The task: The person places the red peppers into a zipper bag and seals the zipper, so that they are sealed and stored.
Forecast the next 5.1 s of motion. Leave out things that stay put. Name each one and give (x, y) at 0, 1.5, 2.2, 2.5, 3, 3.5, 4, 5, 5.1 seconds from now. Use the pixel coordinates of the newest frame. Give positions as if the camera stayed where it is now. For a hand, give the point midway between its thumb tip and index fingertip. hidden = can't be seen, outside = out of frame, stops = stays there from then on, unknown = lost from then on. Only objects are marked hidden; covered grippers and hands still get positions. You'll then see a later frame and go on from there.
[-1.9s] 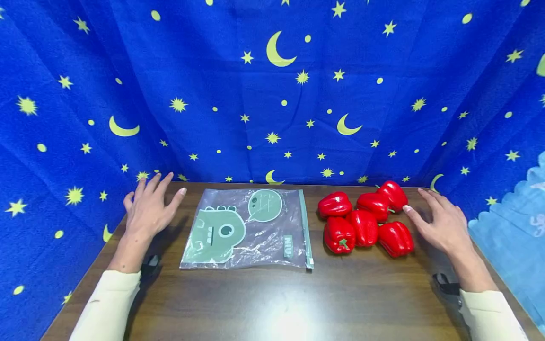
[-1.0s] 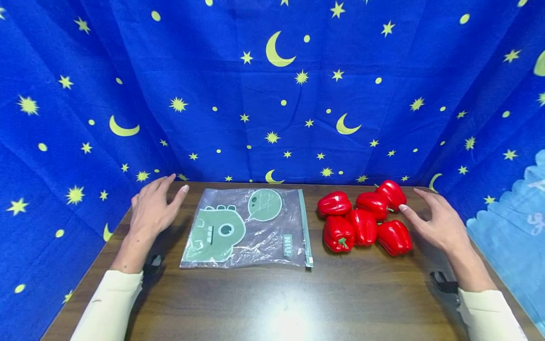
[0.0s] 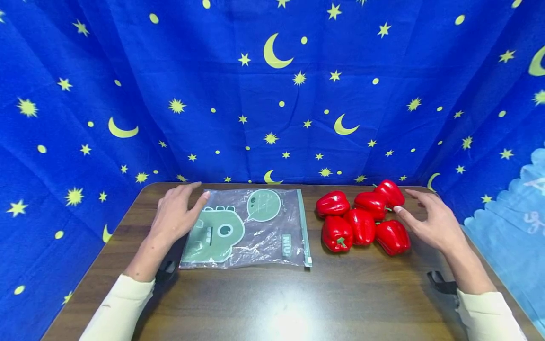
red bell pepper: (393, 237) (393, 237) (391, 237) (392, 237) (392, 236) (393, 236) (393, 235) (389, 226) (385, 224)
left hand: (200, 189) (254, 204) (283, 209) (293, 209) (304, 216) (300, 220) (295, 217) (291, 221) (290, 220)
right hand: (399, 202) (391, 214) (387, 225) (386, 230) (387, 232) (388, 233) (390, 232) (382, 221) (379, 220)

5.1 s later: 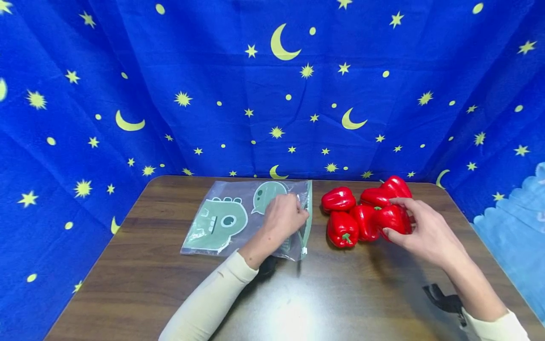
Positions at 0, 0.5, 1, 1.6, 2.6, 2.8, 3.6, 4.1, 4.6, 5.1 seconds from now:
clear zipper bag with green cartoon print: (249, 218) (250, 216) (251, 214) (252, 212) (256, 211) stops
red bell pepper: (393, 222) (376, 211) (350, 202) (323, 201) (312, 205) (302, 208) (281, 213) stops
left hand: (295, 216) (297, 208) (296, 203) (297, 199) (298, 195) (297, 196) (292, 193) (291, 193) (286, 190) (282, 189)
right hand: (386, 217) (371, 207) (346, 198) (318, 198) (307, 203) (306, 203) (323, 208) (333, 211) (340, 219) (335, 228)

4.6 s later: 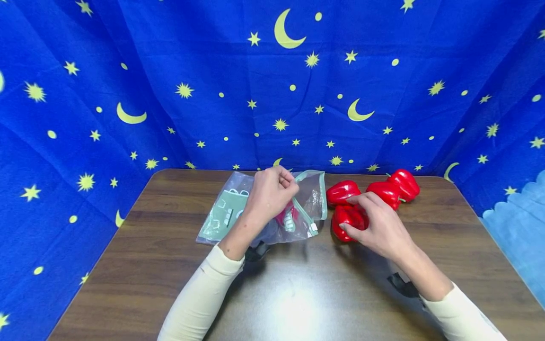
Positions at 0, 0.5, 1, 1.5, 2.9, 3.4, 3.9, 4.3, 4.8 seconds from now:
red bell pepper: (347, 224) (347, 222) (344, 224) (344, 226) (339, 209) (332, 207) (321, 206) (312, 205) (302, 207)
left hand: (290, 185) (286, 183) (282, 182) (281, 186) (279, 193) (279, 193) (278, 192) (280, 191) (282, 191)
right hand: (345, 214) (340, 223) (335, 229) (335, 230) (333, 214) (326, 208) (315, 208) (309, 206) (299, 208)

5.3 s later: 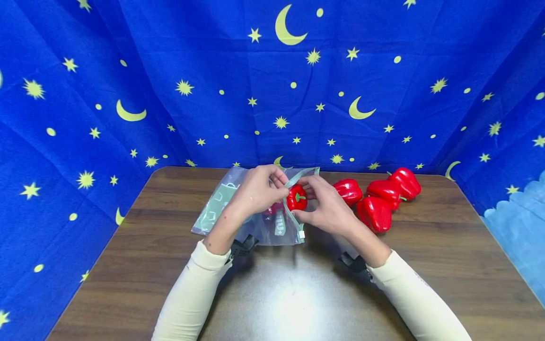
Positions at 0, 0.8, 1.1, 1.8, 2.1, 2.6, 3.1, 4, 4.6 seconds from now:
red bell pepper: (293, 198) (280, 194) (279, 194) (271, 201) stops
left hand: (283, 188) (279, 184) (278, 184) (276, 183) (275, 183) (276, 183) (274, 184) (269, 184) (269, 184)
right hand: (293, 199) (282, 191) (282, 193) (294, 195) (302, 197) (322, 201) (355, 203) (374, 216) (373, 218)

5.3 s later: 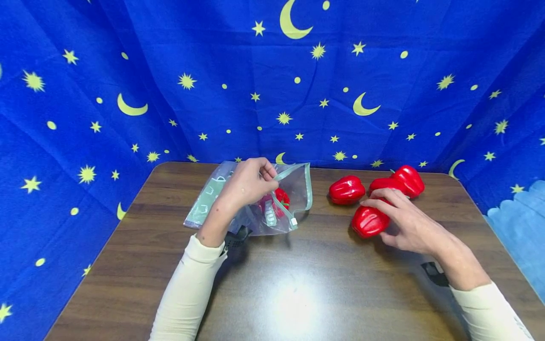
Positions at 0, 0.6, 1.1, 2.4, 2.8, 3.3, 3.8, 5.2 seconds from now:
red bell pepper: (371, 220) (359, 213) (346, 209) (304, 197) (297, 198) (287, 200) (282, 201) (272, 201)
right hand: (370, 220) (359, 214) (341, 211) (301, 197) (297, 201) (291, 203) (285, 203) (314, 198)

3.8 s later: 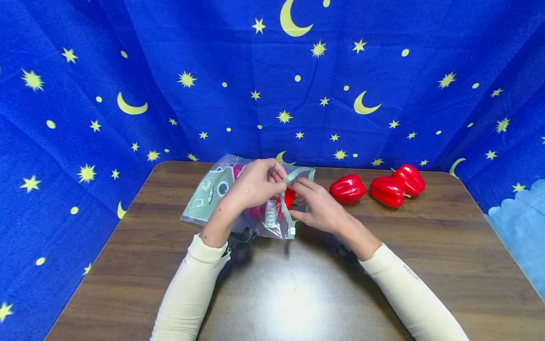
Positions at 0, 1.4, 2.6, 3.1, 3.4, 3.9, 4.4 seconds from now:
right hand: (285, 202) (314, 197) (326, 187) (336, 191) stops

